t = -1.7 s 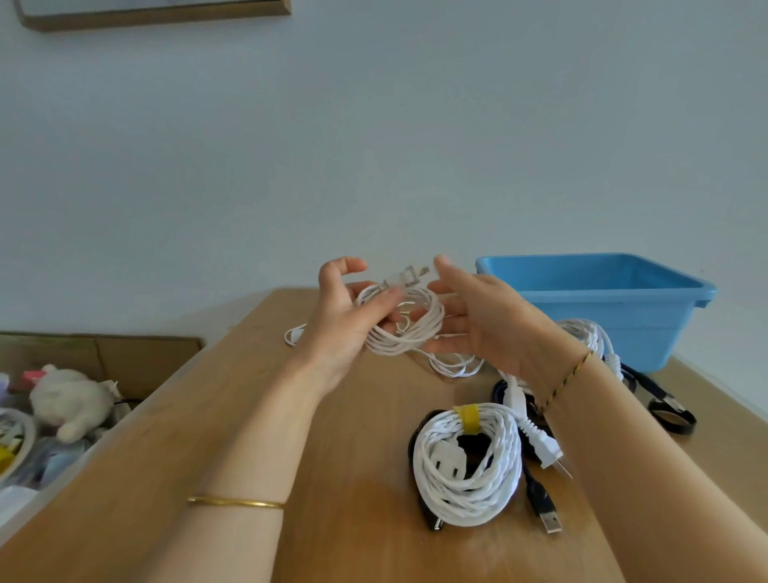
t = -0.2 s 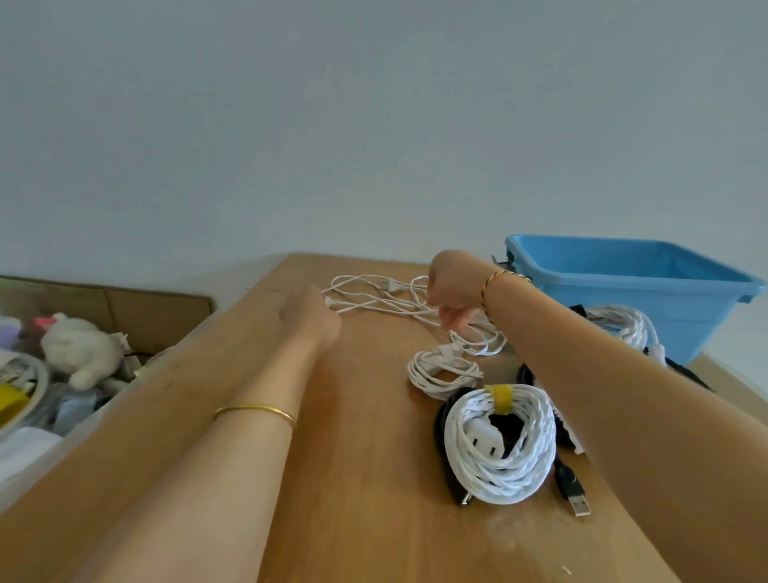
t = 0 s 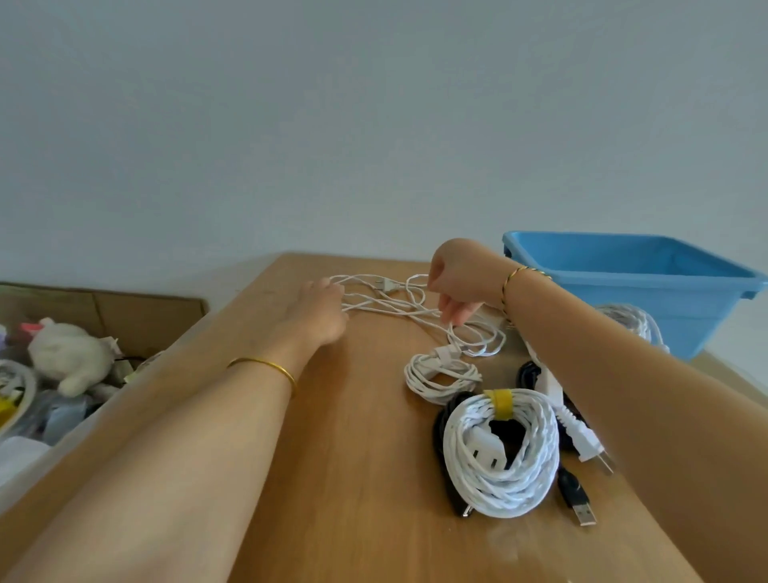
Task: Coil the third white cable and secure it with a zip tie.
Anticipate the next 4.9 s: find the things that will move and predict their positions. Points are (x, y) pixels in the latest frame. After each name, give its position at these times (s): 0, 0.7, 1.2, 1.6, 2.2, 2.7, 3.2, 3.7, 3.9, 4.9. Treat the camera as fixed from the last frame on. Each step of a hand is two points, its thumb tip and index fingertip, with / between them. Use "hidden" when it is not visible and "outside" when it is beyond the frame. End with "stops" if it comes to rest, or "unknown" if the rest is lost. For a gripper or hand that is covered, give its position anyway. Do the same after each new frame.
long white extension cable: (402, 303) (348, 291) (353, 321) (358, 336) (320, 294) (354, 297) (345, 258) (242, 256) (308, 266) (264, 231)
left hand: (340, 306)/(336, 287) (322, 285)/(321, 292) (274, 302)/(271, 315) (379, 237)/(405, 253) (289, 177)/(280, 143) (346, 237)/(369, 201) (353, 203)/(421, 208) (226, 179)/(232, 150) (318, 227)/(333, 256) (259, 185)/(285, 165)
right hand: (439, 289)/(435, 290) (387, 293)/(365, 270) (401, 220)/(390, 217) (400, 221)/(399, 226) (342, 310)/(339, 322) (374, 246)/(374, 264) (397, 211)/(377, 220) (306, 335)/(310, 360) (360, 237)/(358, 259) (321, 331)/(316, 353)

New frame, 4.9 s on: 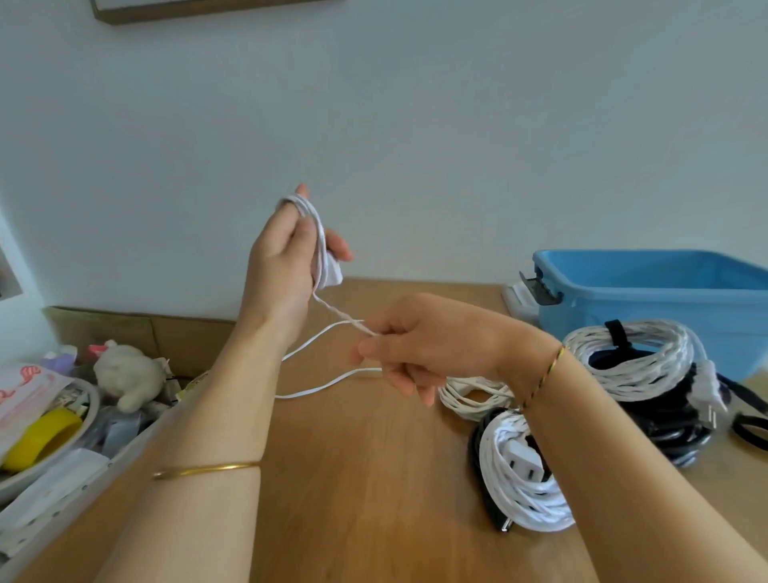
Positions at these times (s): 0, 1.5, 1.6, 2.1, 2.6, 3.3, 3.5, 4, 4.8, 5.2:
long white extension cable: (317, 255) (353, 246) (383, 258) (379, 286) (313, 242) (383, 287) (373, 278) (346, 244) (386, 290) (387, 280)
left hand: (305, 216)/(328, 198) (347, 238)/(351, 263) (375, 248)/(370, 279) (389, 270)/(446, 266) (299, 206)/(315, 196) (395, 260)/(434, 278) (381, 256)/(440, 258) (343, 209)/(363, 194) (388, 270)/(418, 282) (398, 255)/(455, 253)
right hand: (361, 345)/(355, 367) (385, 282)/(386, 295) (413, 262)/(402, 262) (427, 259)/(409, 272) (366, 333)/(349, 340) (431, 235)/(416, 230) (429, 232)/(412, 235) (383, 318)/(353, 309) (441, 240)/(430, 224) (436, 246)/(416, 243)

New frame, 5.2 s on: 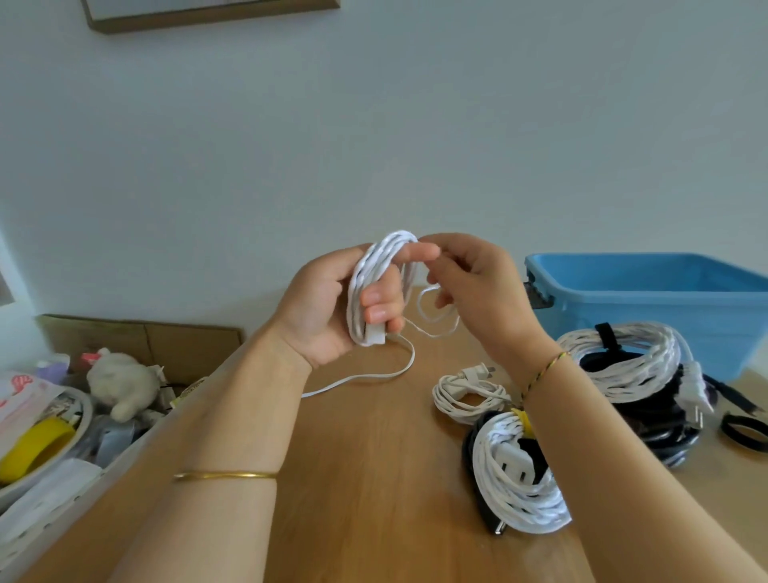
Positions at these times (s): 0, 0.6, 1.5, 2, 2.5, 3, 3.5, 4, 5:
long white extension cable: (380, 286) (342, 247) (385, 300) (376, 274) (329, 247) (381, 293) (362, 258) (326, 246) (351, 250)
left hand: (391, 262)/(447, 259) (333, 209)/(350, 200) (385, 282)/(387, 315) (390, 249)/(443, 235) (325, 218)/(343, 222) (383, 269)/(398, 293) (370, 235)/(429, 222) (322, 216)/(342, 239) (354, 215)/(393, 201)
right hand: (429, 252)/(409, 249) (393, 362)/(378, 359) (441, 237)/(424, 227) (411, 257)/(388, 259) (358, 335)/(351, 353) (421, 255)/(411, 260) (407, 275)/(388, 284) (352, 342)/(344, 359) (387, 290)/(380, 314)

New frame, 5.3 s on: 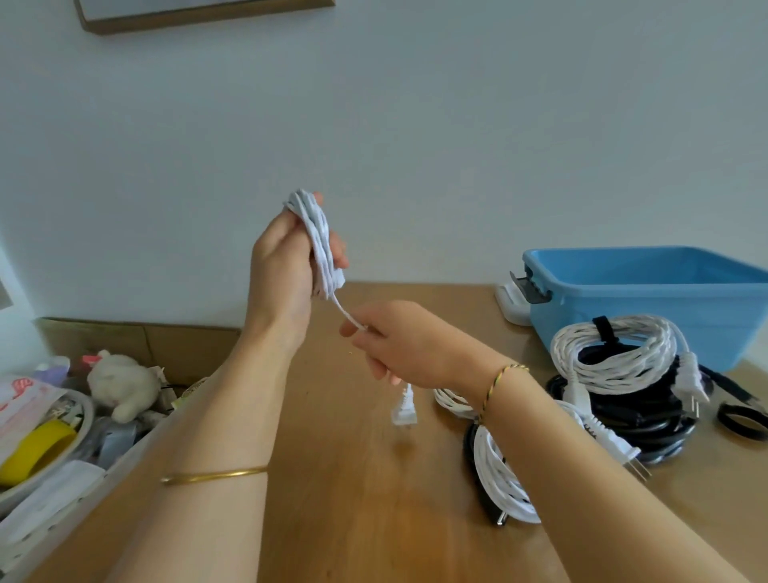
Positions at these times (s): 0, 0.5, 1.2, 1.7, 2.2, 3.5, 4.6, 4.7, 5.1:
long white extension cable: (318, 244) (366, 318) (432, 310) (568, 341) (696, 373) (480, 293) (466, 268) (462, 261) (463, 262)
black cable tie strap: (744, 422) (744, 422) (744, 422) (744, 422) (744, 422) (488, 279) (492, 262) (480, 263) (473, 244)
left hand: (314, 211)/(334, 207) (382, 282)/(387, 311) (420, 267)/(449, 276) (566, 255)/(564, 294) (672, 290)/(672, 318) (461, 227)/(462, 252) (470, 210)/(464, 217) (462, 202)/(448, 200) (464, 200)/(459, 198)
right hand: (356, 328)/(341, 333) (378, 300)/(377, 293) (445, 233)/(439, 244) (592, 255)/(605, 272) outside (515, 269)/(501, 272) (493, 238)/(489, 253) (485, 252)/(472, 250) (493, 250)/(480, 244)

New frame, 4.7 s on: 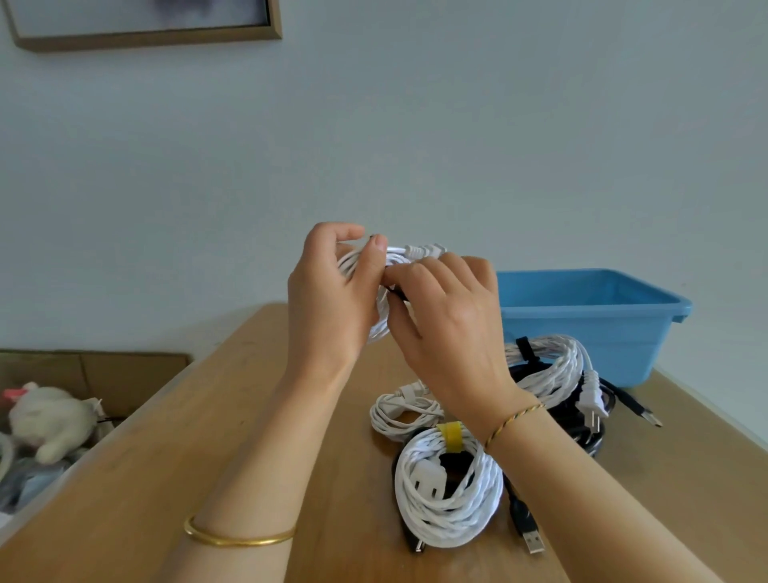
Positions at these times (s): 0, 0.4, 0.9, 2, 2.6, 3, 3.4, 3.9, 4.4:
long white extension cable: (382, 288) (382, 290) (380, 296) (392, 321) (417, 337) (423, 336) (426, 331) (433, 326) (400, 318)
black cable tie strap: (396, 291) (390, 273) (414, 274) (417, 277) (442, 281) (440, 288) (435, 286) (438, 283) (396, 282)
left hand: (378, 233)/(367, 231) (379, 232)/(378, 229) (374, 237)/(392, 236) (394, 265)/(391, 285) (416, 292)/(410, 299) (427, 279)/(419, 294) (445, 310)/(424, 289) (434, 290)/(438, 287) (401, 283)/(399, 284)
right hand: (403, 280)/(391, 278) (411, 278)/(399, 272) (405, 269)/(423, 271) (404, 268)/(418, 278) (428, 277)/(432, 276) (429, 273)/(431, 280) (430, 264)/(438, 233) (440, 254)/(453, 240) (411, 307)/(398, 290)

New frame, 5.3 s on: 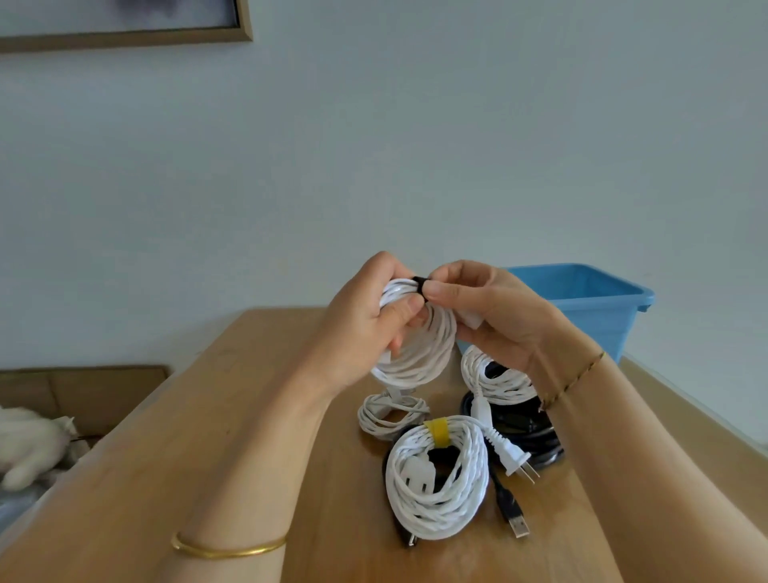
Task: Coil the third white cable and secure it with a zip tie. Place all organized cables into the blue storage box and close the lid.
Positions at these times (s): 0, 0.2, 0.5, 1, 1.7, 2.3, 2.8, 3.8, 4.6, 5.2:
small thin white cable coil: (392, 414) (392, 414) (392, 414) (392, 414) (392, 414) (389, 349) (502, 267) hidden hidden hidden
long white extension cable: (414, 333) (422, 334) (453, 339) (481, 300) (500, 288) hidden hidden hidden hidden hidden
black cable tie strap: (420, 286) (432, 289) (461, 289) (490, 258) (498, 267) hidden hidden hidden hidden hidden
white cable coil with black strap: (497, 376) (497, 376) (497, 376) (497, 376) (497, 376) (497, 376) (497, 376) (582, 314) (601, 225) (616, 248)
left hand: (417, 294)/(415, 294) (430, 296)/(425, 293) (459, 293)/(449, 293) (486, 263)/(485, 261) (412, 378)/(404, 370) (395, 348)/(392, 336) (497, 254)/(480, 257) (494, 360)/(479, 345) (476, 325)/(464, 341) (519, 372)/(501, 358)
right hand: (419, 288)/(429, 293) (429, 285)/(421, 301) (449, 274)/(449, 287) (512, 283)/(513, 296) (515, 271)/(531, 274) (499, 292)/(510, 297) (527, 256)/(523, 255) (522, 282)/(529, 291) (541, 265)/(556, 266) (542, 280)/(556, 277)

